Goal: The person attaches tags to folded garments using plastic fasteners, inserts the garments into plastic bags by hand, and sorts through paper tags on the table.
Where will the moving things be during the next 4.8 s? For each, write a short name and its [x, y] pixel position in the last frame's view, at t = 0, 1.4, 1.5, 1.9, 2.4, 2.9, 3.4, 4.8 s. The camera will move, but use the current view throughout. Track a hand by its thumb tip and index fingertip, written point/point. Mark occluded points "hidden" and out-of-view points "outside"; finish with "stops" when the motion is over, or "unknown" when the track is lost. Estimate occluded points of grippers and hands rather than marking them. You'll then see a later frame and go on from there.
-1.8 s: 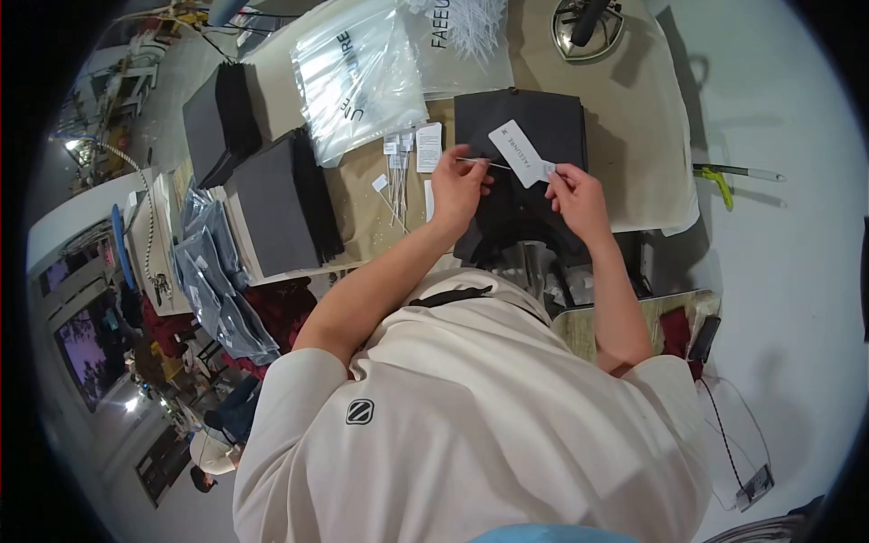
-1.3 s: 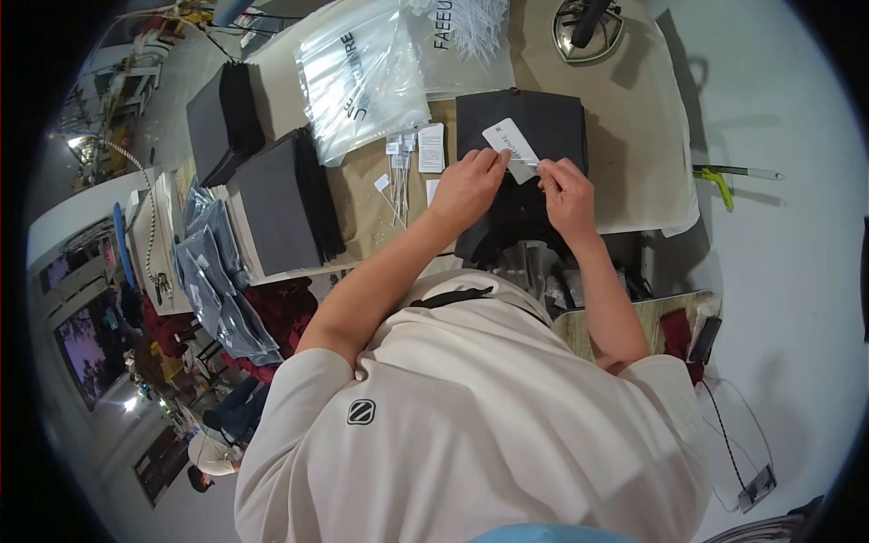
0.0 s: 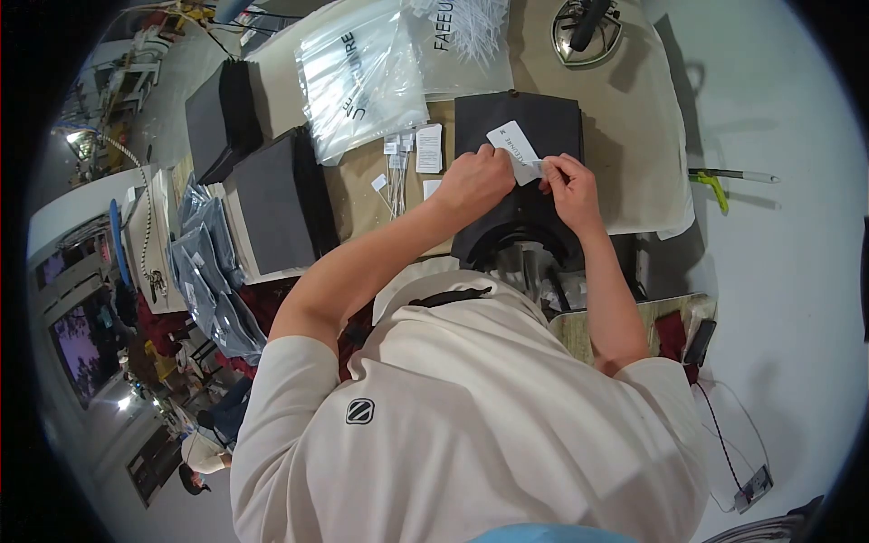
dark gray folded garment: [520, 176] [520, 175] [514, 174] [373, 187] [269, 215] [263, 215] [266, 214] [251, 220]
white paper hang tag with string: [515, 151] [516, 152] [515, 153] [362, 164] [261, 200] [253, 196] [255, 194] [241, 200]
left hand: [493, 179]/[493, 169] [457, 141]/[469, 129] [466, 161]/[473, 153] [326, 182]/[344, 183] [241, 211]/[254, 213] [248, 232]/[235, 226] [264, 249]/[235, 229] [262, 254]/[256, 239]
right hand: [543, 164]/[541, 166] [578, 133]/[576, 126] [573, 154]/[563, 144] [420, 145]/[408, 142] [282, 183]/[282, 181] [285, 211]/[293, 188] [300, 234]/[320, 208] [252, 232]/[266, 223]

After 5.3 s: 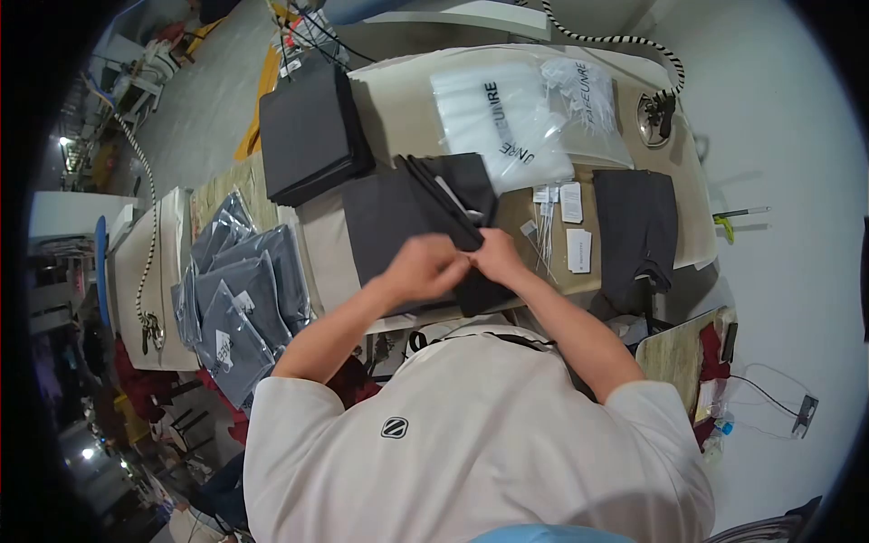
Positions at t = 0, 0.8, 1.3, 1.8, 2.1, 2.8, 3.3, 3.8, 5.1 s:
dark gray folded garment: [462, 224] [650, 255] [554, 218] [504, 220] [532, 205] [513, 184] [551, 220] [446, 294] [396, 258]
white paper hang tag with string: [452, 197] [644, 241] hidden hidden hidden hidden [570, 205] [459, 300] hidden
clear plastic bag with black lettering: [500, 129] [504, 127] [497, 160] [449, 195] [474, 192] [454, 144] [370, 215] [361, 206] [340, 258]
left hand: [462, 262]/[454, 259] [504, 102]/[498, 101] [531, 212]/[543, 198] [497, 263]/[502, 251] [517, 271]/[529, 250] [403, 245]/[401, 224] [394, 290]/[388, 293] [404, 257]/[398, 236] [407, 255]/[387, 230]
right hand: [458, 255]/[468, 243] [635, 289]/[646, 284] [564, 215]/[561, 221] [524, 231]/[518, 246] [555, 214]/[552, 236] [539, 174]/[537, 199] [554, 236]/[558, 233] [511, 293]/[508, 280] [473, 281]/[463, 266]

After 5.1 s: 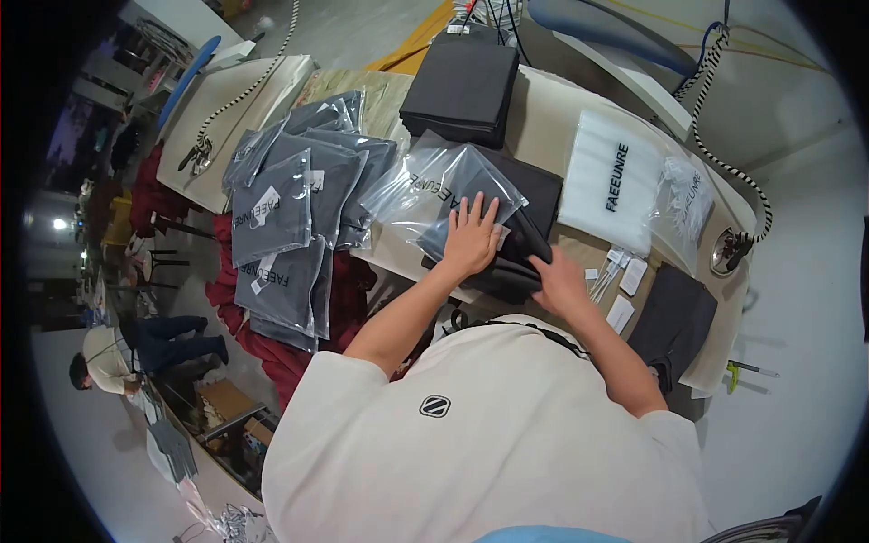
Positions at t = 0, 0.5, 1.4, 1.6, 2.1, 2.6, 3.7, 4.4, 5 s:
dark gray folded garment: [492, 224] [495, 218] [498, 219] [502, 223] [509, 230] [514, 233] [337, 192] [374, 196] [374, 196]
white paper hang tag with string: hidden hidden [484, 215] [489, 213] [492, 211] [506, 225] [322, 189] [363, 193] [363, 193]
clear plastic bag with black lettering: [441, 194] [457, 182] [501, 222] [504, 226] [512, 231] [518, 234] [340, 192] [374, 196] [374, 196]
left hand: [498, 228]/[495, 198] [520, 225]/[518, 185] [533, 282]/[542, 251] [567, 260]/[577, 232] [595, 248]/[590, 245] [611, 214]/[608, 211] [333, 220]/[336, 214] [421, 195]/[427, 199] [588, 386]/[606, 386]
right hand: [541, 281]/[540, 264] [569, 297]/[562, 275] [567, 270]/[568, 258] [590, 249]/[586, 242] [596, 251]/[588, 248] [571, 312]/[569, 318] [460, 293]/[459, 284] [523, 311]/[523, 308] [563, 329]/[564, 321]

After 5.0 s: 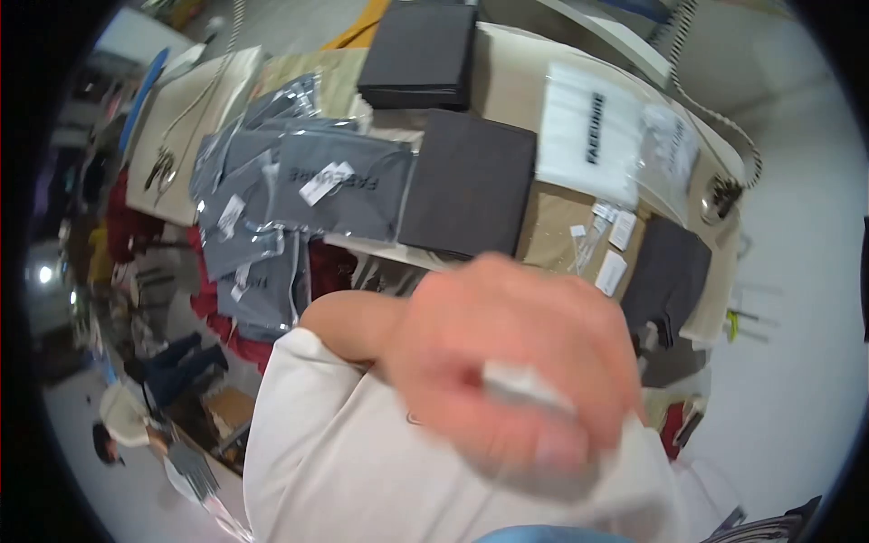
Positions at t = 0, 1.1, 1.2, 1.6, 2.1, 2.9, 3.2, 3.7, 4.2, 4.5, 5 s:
dark gray folded garment: [339, 185] [362, 182] [372, 174] stops
white paper hang tag with string: [326, 183] [356, 166] [367, 159] stops
clear plastic bag with black lettering: [339, 185] [359, 185] [370, 177] stops
left hand: [581, 429]/[605, 419] [326, 195]/[325, 186] [326, 184]/[319, 175] [573, 485]/[628, 455] outside outside outside/[623, 527] outside/[618, 538] outside/[632, 522] [645, 536]/[652, 507] [669, 523]/[703, 462]
right hand: [554, 296]/[554, 287] [533, 281]/[532, 276] [533, 279]/[534, 274] [760, 399]/[776, 404] unknown

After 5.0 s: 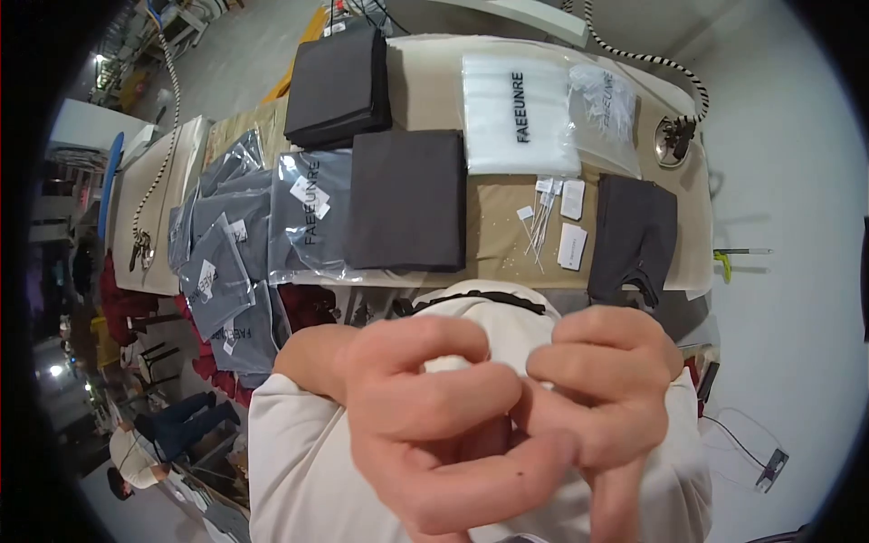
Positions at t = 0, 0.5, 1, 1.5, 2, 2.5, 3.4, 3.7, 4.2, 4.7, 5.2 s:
left hand: [541, 531]/[559, 455] [553, 447]/[547, 407] [498, 491]/[502, 512] [495, 480]/[504, 498] [516, 484]/[522, 498] [514, 478]/[520, 499] [521, 477]/[529, 485] [535, 491]/[549, 482] outside/[591, 522] outside/[627, 511] [668, 518]/[649, 500]
right hand: [522, 508]/[521, 417] [550, 508]/[516, 400] [523, 459]/[537, 465] [521, 450]/outside [513, 439]/outside [549, 471]/outside [688, 305]/[676, 170] [681, 288]/[662, 179] [664, 209]/[642, 225] [654, 217]/[628, 199] [647, 287]/[649, 278]

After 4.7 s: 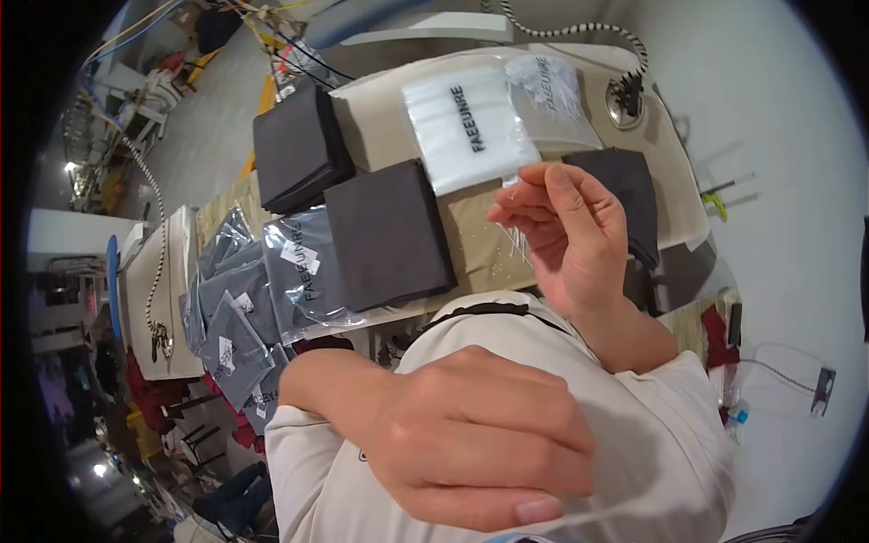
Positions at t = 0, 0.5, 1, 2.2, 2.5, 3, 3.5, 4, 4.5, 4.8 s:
left hand: [537, 518]/[579, 483] [660, 486]/[641, 468] [786, 329]/[777, 332] [842, 278]/[815, 306] [832, 300]/[796, 330] [744, 341]/[730, 345] [791, 372]/[796, 364] [786, 324]/[758, 333] [784, 322]/[768, 333] [771, 318]/[760, 328]
right hand: [561, 182]/[527, 174] [624, 251]/[625, 242] [700, 295]/[706, 292] [696, 249]/[698, 253] [671, 266]/[674, 268] [618, 278]/[622, 281] [616, 276]/[620, 276] [620, 276]/[624, 277] [626, 273]/[630, 275] [630, 279]/[635, 280]

